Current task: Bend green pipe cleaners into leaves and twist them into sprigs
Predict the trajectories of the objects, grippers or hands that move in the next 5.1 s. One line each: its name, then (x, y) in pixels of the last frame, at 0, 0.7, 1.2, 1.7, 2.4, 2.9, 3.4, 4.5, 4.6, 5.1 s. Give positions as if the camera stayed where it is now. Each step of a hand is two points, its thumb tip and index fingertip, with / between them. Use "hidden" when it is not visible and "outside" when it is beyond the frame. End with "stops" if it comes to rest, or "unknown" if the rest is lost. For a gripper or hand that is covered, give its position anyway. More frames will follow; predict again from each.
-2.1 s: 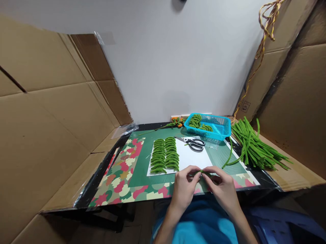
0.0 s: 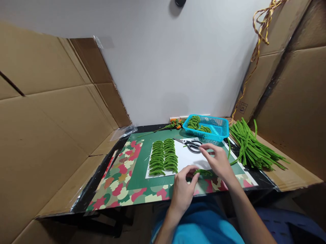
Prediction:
black-handled scissors: (190, 144) (188, 137) (199, 125) (198, 131) (197, 134) (198, 136) (196, 140) (196, 140) stops
curved green pipe cleaner leaf: (203, 172) (208, 177) (183, 134) (182, 140) stops
left hand: (199, 173)/(201, 171) (203, 178)/(206, 179) (180, 133)/(181, 133) (180, 140)/(180, 140) (204, 153)/(205, 152) (241, 223)/(249, 219) (224, 187)/(220, 194) unknown
right hand: (200, 148)/(197, 148) (186, 137)/(184, 135) (198, 127)/(194, 119) (197, 131)/(193, 124) (196, 136)/(191, 129) (197, 138)/(193, 131) (195, 141)/(191, 134) (194, 141)/(190, 136) (194, 141)/(189, 135) (194, 138)/(189, 132)

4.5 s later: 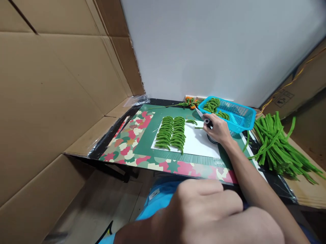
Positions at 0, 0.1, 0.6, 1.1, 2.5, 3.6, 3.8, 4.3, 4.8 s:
black-handled scissors: (207, 123) (207, 122) (208, 120) (211, 117) (211, 125) (209, 126) stops
right hand: (205, 124)/(202, 116) (205, 123)/(201, 116) (206, 120)/(203, 112) (210, 114)/(210, 108) (214, 108)/(213, 109) (211, 109)/(215, 115) (211, 109)/(214, 115) (209, 110)/(209, 112) (206, 111)/(208, 108)

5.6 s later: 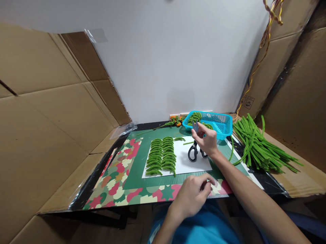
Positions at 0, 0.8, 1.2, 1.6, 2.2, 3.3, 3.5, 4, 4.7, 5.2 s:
black-handled scissors: (196, 144) (200, 147) (199, 148) (203, 155) (217, 147) stops
short thin green stem piece: (188, 143) (188, 143) (188, 143) (188, 143) (188, 143) (185, 136) (183, 132) (181, 138) (182, 138) hidden
left hand: (210, 183)/(217, 188) (210, 183)/(217, 188) (211, 181)/(217, 185) (210, 180)/(215, 186) (211, 180)/(215, 186) (184, 134)/(186, 134) (181, 137)/(182, 132) (177, 138)/(177, 139) (181, 143)/(180, 146) (181, 140)/(179, 148)
right hand: (193, 130)/(193, 129) (195, 130)/(192, 128) (191, 131)/(191, 128) (194, 139)/(193, 139) (195, 136)/(196, 139) (188, 135)/(185, 133) (185, 135)/(181, 134) (185, 139)/(181, 138) (185, 137)/(185, 139) (183, 136)/(183, 138)

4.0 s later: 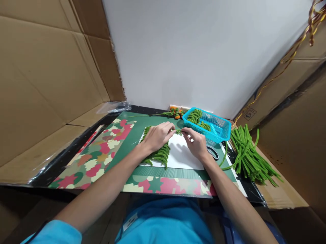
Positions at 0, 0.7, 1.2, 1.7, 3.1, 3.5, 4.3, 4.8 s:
left hand: (176, 131)/(175, 131) (179, 137)/(177, 140) (181, 134)/(176, 142) (180, 135)/(177, 143) (177, 129)/(176, 133) (177, 130)/(175, 133) (177, 130)/(175, 133) (180, 131)/(177, 134)
right hand: (184, 133)/(180, 132) (185, 131)/(184, 133) (183, 130)/(182, 132) (181, 129)/(180, 133) (181, 130)/(181, 133) (181, 131)/(181, 134) (179, 134)/(180, 136) (177, 138)/(178, 145)

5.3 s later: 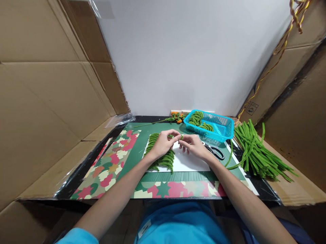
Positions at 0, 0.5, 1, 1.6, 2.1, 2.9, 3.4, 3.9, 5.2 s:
right hand: (177, 141)/(179, 146) (179, 139)/(181, 144) (182, 138)/(180, 137) (182, 139)/(180, 138) (183, 139)/(180, 139) (182, 138)/(182, 139) (181, 138)/(182, 138) (181, 139)/(180, 140) (180, 140)/(181, 141)

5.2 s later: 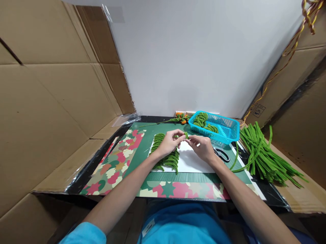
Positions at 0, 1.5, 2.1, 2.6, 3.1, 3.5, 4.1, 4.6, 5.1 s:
right hand: (186, 140)/(186, 141) (189, 139)/(186, 133) (189, 138)/(187, 137) (191, 137)/(190, 138) (191, 137)/(190, 139) (191, 138)/(190, 138) (190, 138)/(188, 136) (190, 138)/(190, 140) (190, 139)/(189, 141)

